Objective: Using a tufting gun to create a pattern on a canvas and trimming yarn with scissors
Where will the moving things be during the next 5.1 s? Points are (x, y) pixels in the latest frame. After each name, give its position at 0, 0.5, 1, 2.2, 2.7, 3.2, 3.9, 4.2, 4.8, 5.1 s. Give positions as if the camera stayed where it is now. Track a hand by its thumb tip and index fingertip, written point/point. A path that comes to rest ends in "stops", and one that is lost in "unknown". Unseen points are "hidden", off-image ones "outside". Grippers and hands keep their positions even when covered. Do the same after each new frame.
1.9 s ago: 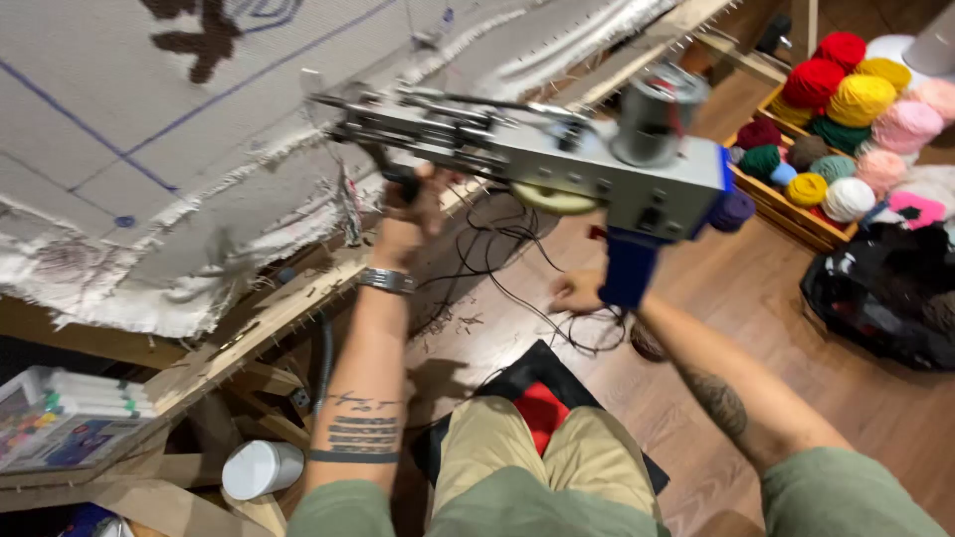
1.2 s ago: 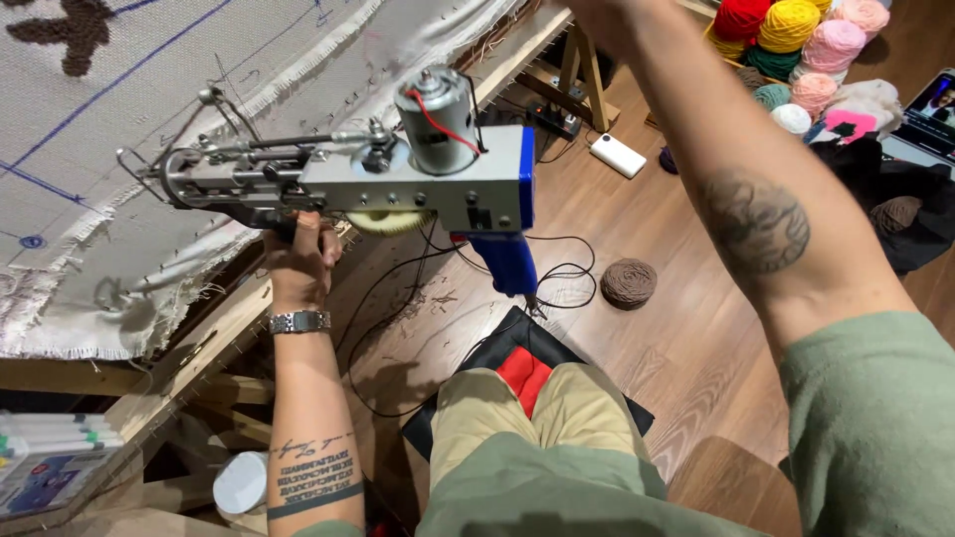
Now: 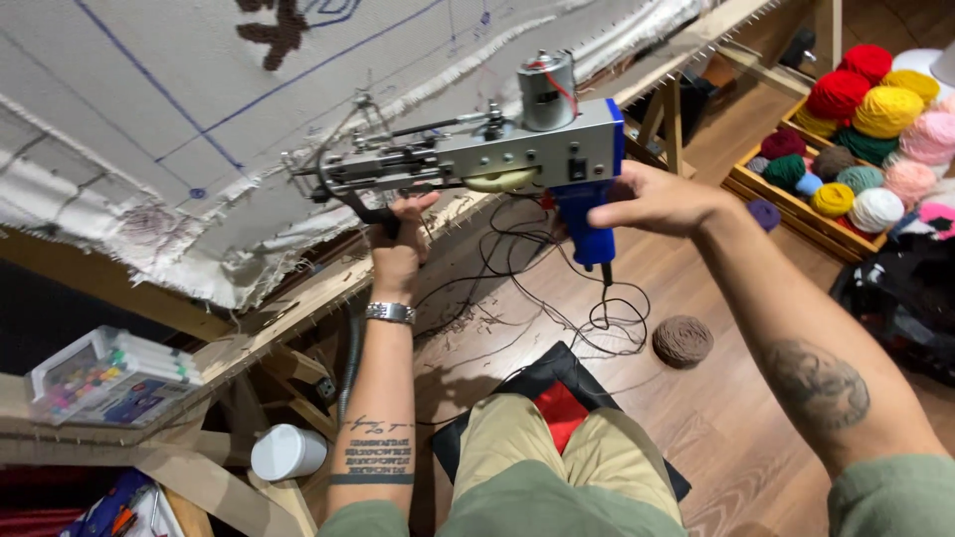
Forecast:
grey and blue tufting gun: (504, 157) (556, 139) (568, 126) (511, 68) (496, 61) (456, 68) (448, 58) (468, 61) (533, 54) (509, 75)
left hand: (407, 199)/(419, 202) (452, 198)/(456, 193) (464, 195)/(469, 190) (416, 106)/(421, 94) (410, 103)/(413, 89) (390, 89)/(397, 95) (376, 82)/(384, 75) (383, 85)/(414, 81) (424, 87)/(442, 84) (434, 121)/(445, 123)
right hand: (591, 221)/(559, 186) (578, 194)/(589, 198) (592, 187)/(595, 187) (530, 138)/(534, 127) (512, 133)/(517, 130) (461, 139)/(468, 135) (460, 143)/(478, 118) (486, 139)/(479, 118) (553, 146)/(554, 136) (533, 161)/(525, 138)

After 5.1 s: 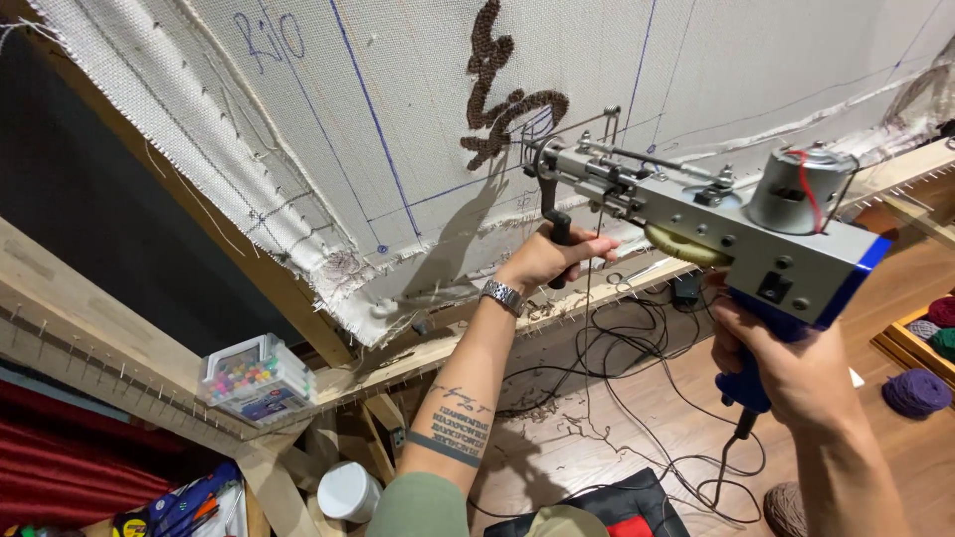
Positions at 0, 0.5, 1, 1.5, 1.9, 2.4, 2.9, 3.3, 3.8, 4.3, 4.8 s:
grey and blue tufting gun: (701, 224) (684, 221) (646, 206) (620, 193) (632, 192) (705, 214) (749, 210) (727, 220) (696, 225) (653, 208) (624, 198)
left hand: (610, 243)/(617, 245) (596, 244)/(602, 247) (582, 219)/(589, 216) (569, 197)/(569, 189) (573, 195)/(576, 190) (601, 220)/(612, 222) (620, 208)/(627, 217) (610, 227)/(622, 220) (603, 239)/(611, 227) (585, 217)/(589, 208) (572, 199)/(571, 193)
right hand: (721, 310)/(711, 284) (699, 300)/(689, 280) (665, 290)/(664, 265) (627, 267)/(636, 269) (644, 266)/(647, 242) (718, 300)/(722, 293) (750, 297)/(749, 295) (739, 307)/(739, 300) (711, 303)/(705, 289) (664, 285)/(665, 272) (638, 278)/(643, 259)

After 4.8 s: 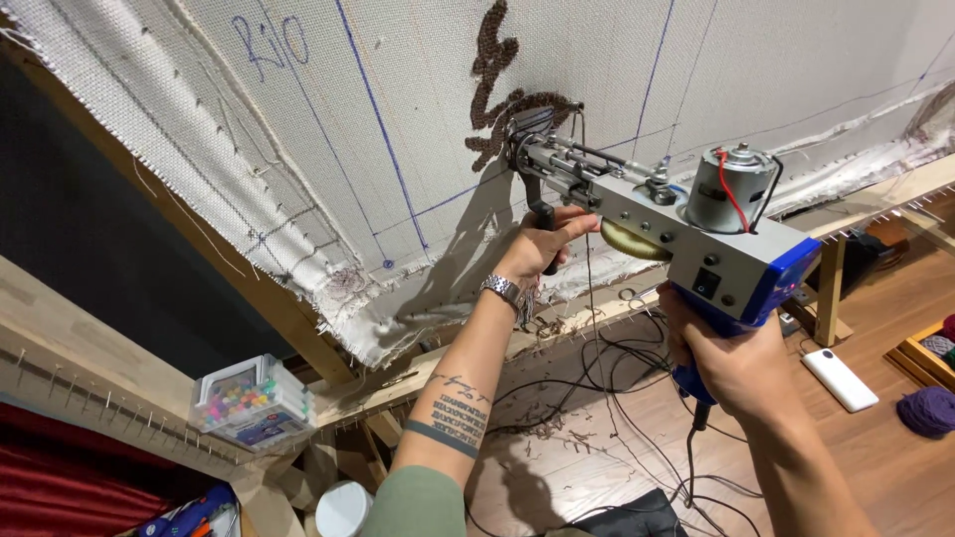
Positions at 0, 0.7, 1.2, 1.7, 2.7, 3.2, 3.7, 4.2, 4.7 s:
grey and blue tufting gun: (654, 224) (686, 225) (750, 248) (813, 242) (798, 261) (752, 268) (733, 255) (726, 255) (737, 257)
left hand: (594, 223)/(591, 214) (601, 238)/(605, 226) (630, 255)/(640, 234) (649, 234)/(662, 227) (573, 230)/(574, 222) (644, 258)/(635, 263) (635, 260)/(636, 260) (629, 271)/(629, 246) (636, 282)/(629, 244)
right hand: (675, 317)/(678, 293) (705, 314)/(701, 286) (779, 349)/(774, 323) (816, 341)/(820, 339) (813, 361)/(817, 362) (778, 363)/(776, 348) (756, 347)/(752, 334) (747, 345)/(734, 317) (759, 349)/(754, 332)

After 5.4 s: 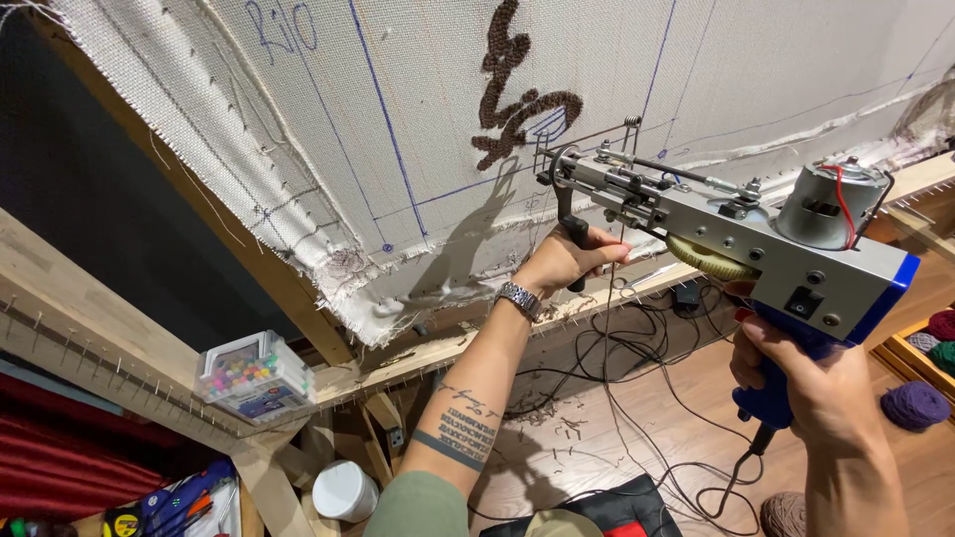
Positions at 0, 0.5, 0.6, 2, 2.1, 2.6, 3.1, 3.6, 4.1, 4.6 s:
grey and blue tufting gun: (731, 239) (725, 235) (721, 231) (641, 203) (640, 203) (642, 194) (708, 217) (761, 226) (709, 231) (674, 218)
left hand: (629, 249)/(629, 259) (624, 249)/(624, 251) (624, 246)/(623, 244) (592, 211)/(593, 210) (592, 208)/(590, 208) (590, 196)/(587, 191) (611, 231)/(627, 217) (643, 228)/(650, 233) (622, 252)/(628, 242) (609, 225)/(614, 222)
right hand: (748, 324)/(739, 316) (738, 318)/(732, 305) (734, 315)/(725, 296) (654, 282)/(652, 269) (651, 284)/(651, 268) (648, 270)/(648, 260) (722, 305)/(728, 296) (767, 319)/(754, 294) (724, 313)/(712, 289) (686, 296)/(683, 275)

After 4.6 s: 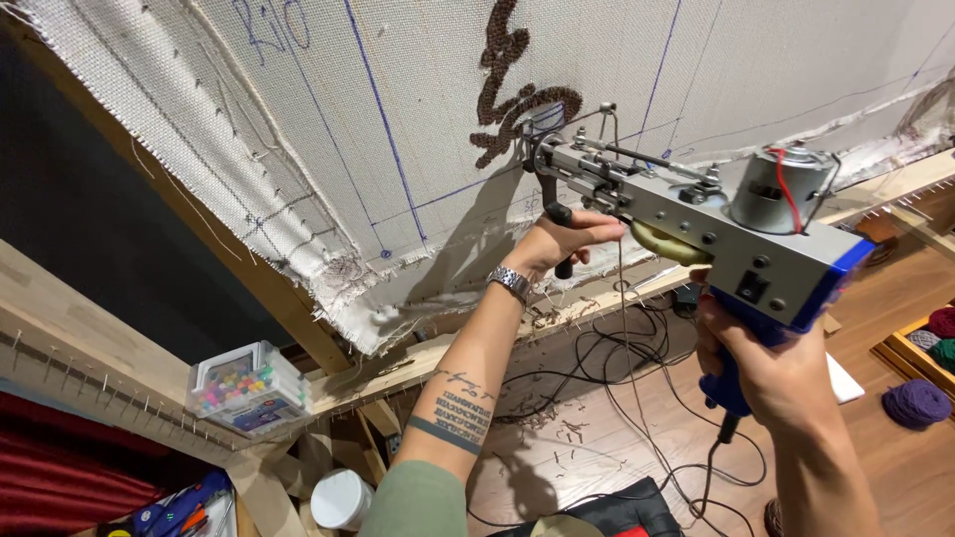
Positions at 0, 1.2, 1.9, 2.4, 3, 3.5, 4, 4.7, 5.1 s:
grey and blue tufting gun: (689, 225) (679, 201) (788, 218) (738, 237) (713, 227) (662, 208) (666, 192) (740, 222) (794, 231)
left hand: (618, 231)/(623, 227) (610, 208)/(610, 205) (654, 222)/(662, 222) (644, 258)/(649, 250) (631, 241)/(634, 233) (605, 206)/(604, 210) (597, 195)/(601, 195) (636, 228)/(651, 223) (664, 238)/(661, 242)
right hand: (707, 310)/(702, 286) (690, 286)/(680, 262) (801, 321)/(781, 287) (763, 329)/(749, 307) (732, 314)/(725, 287) (675, 286)/(668, 275) (673, 271)/(672, 266) (758, 322)/(757, 306) (808, 337)/(789, 311)

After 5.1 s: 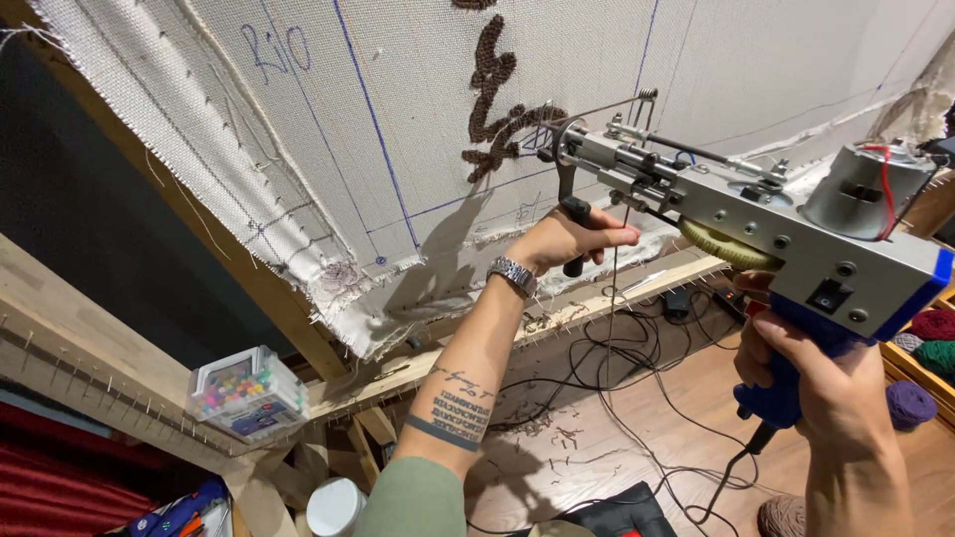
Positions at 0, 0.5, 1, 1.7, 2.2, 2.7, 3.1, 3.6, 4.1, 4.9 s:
grey and blue tufting gun: (749, 227) (694, 235) (671, 223) (710, 238) (696, 232) (651, 219) (624, 220) (629, 199) (656, 207) (720, 228)
left hand: (636, 237)/(635, 242) (612, 256)/(613, 256) (600, 241)/(602, 239) (615, 244)/(596, 258) (608, 240)/(598, 252) (590, 222)/(595, 226) (573, 212)/(579, 218) (570, 204)/(578, 201) (580, 223)/(592, 207) (622, 238)/(630, 225)
right hand: (761, 321)/(745, 298) (713, 316)/(698, 287) (684, 300)/(681, 277) (726, 325)/(722, 318) (708, 312)/(702, 300) (664, 298)/(667, 278) (636, 296)/(637, 282) (636, 273)/(637, 264) (667, 286)/(664, 270) (739, 317)/(725, 290)

